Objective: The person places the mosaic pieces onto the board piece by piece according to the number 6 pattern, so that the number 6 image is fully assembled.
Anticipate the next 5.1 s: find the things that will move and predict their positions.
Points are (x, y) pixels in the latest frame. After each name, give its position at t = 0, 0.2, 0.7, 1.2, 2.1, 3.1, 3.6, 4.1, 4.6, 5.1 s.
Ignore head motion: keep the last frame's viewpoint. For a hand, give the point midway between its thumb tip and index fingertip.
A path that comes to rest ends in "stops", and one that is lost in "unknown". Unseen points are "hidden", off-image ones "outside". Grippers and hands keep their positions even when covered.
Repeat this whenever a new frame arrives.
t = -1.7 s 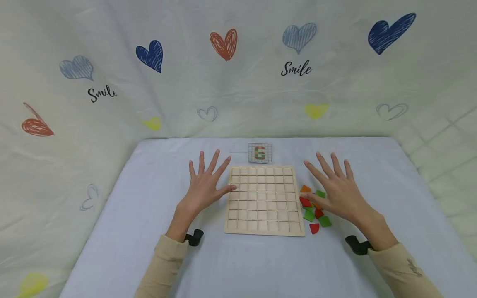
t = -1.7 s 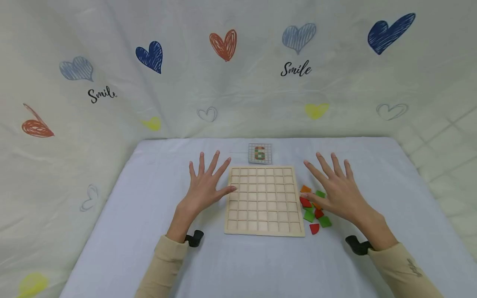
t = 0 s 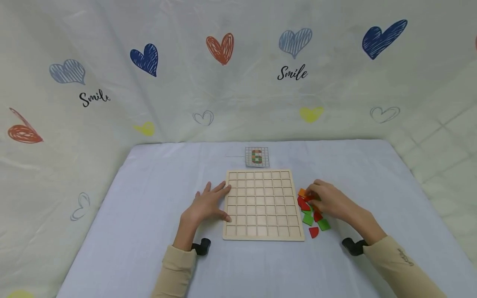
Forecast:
red quarter-circle tile: (308, 199) (308, 199) (307, 198) (294, 187) (272, 182) (267, 184) stops
right hand: (314, 201) (313, 203) (312, 201) (297, 189) (277, 180) (273, 181) (285, 183) (303, 187) (309, 194) (308, 196)

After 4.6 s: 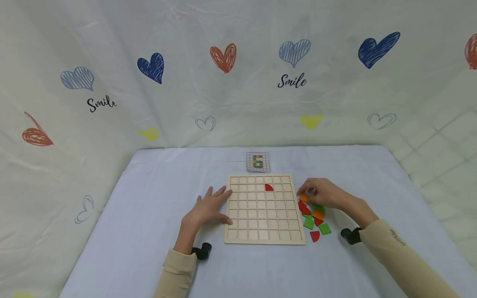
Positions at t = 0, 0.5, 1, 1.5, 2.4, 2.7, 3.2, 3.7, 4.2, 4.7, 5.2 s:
orange square tile: (304, 199) (304, 197) (304, 197) (305, 195) (296, 189) (289, 187) (277, 186) (266, 186) (260, 186) stops
right hand: (309, 198) (308, 199) (306, 200) (308, 197) (302, 189) (295, 188) (283, 187) (273, 187) (266, 188) (266, 189) (274, 188)

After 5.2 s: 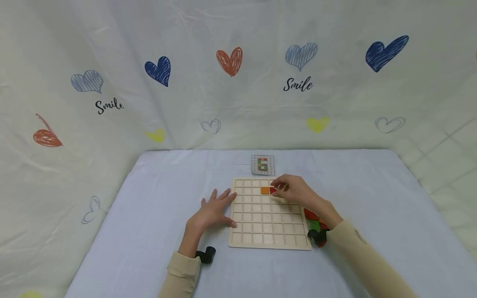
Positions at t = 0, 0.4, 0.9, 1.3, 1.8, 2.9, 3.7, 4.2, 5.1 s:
red quarter-circle tile: (312, 216) (312, 216) (312, 216) (312, 216) hidden (309, 206) (300, 200) (291, 199) (268, 189)
right hand: (279, 192) (286, 193) (298, 196) (311, 205) (317, 216) (314, 209) (305, 200) (296, 198) (274, 189)

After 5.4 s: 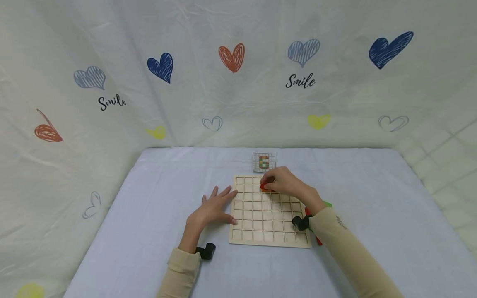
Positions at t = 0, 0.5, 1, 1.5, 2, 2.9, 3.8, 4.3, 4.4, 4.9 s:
right hand: (269, 187) (262, 187) (260, 188) (261, 187) (270, 188) (305, 198) (335, 210) stops

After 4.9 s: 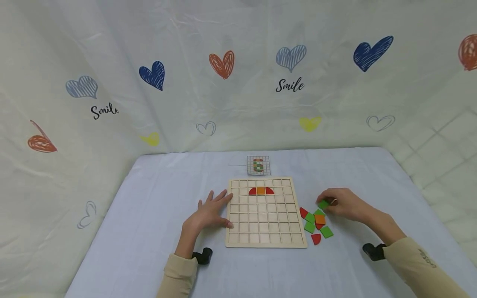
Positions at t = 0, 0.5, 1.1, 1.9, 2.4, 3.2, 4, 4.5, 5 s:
green square tile: (323, 204) (322, 203) (312, 200) (292, 196) (277, 196) (258, 197) (251, 199) stops
right hand: (327, 208) (327, 206) (318, 201) (297, 198) (282, 198) (264, 199) (258, 201) (262, 200) (277, 200)

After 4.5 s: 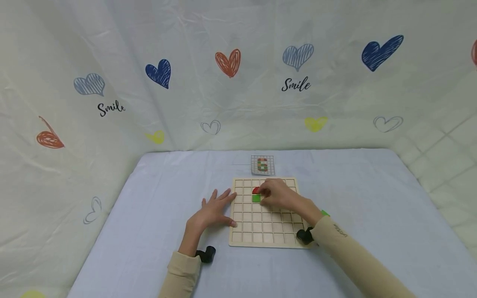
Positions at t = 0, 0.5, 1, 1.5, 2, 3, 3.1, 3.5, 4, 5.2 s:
orange square tile: (325, 221) (325, 221) (325, 221) (325, 221) (325, 221) (325, 221) (325, 221) (316, 217) (298, 212) (266, 204)
right hand: (266, 200) (282, 201) (300, 205) (319, 214) (329, 223) (328, 225) (327, 224) (319, 219) (304, 213) (272, 206)

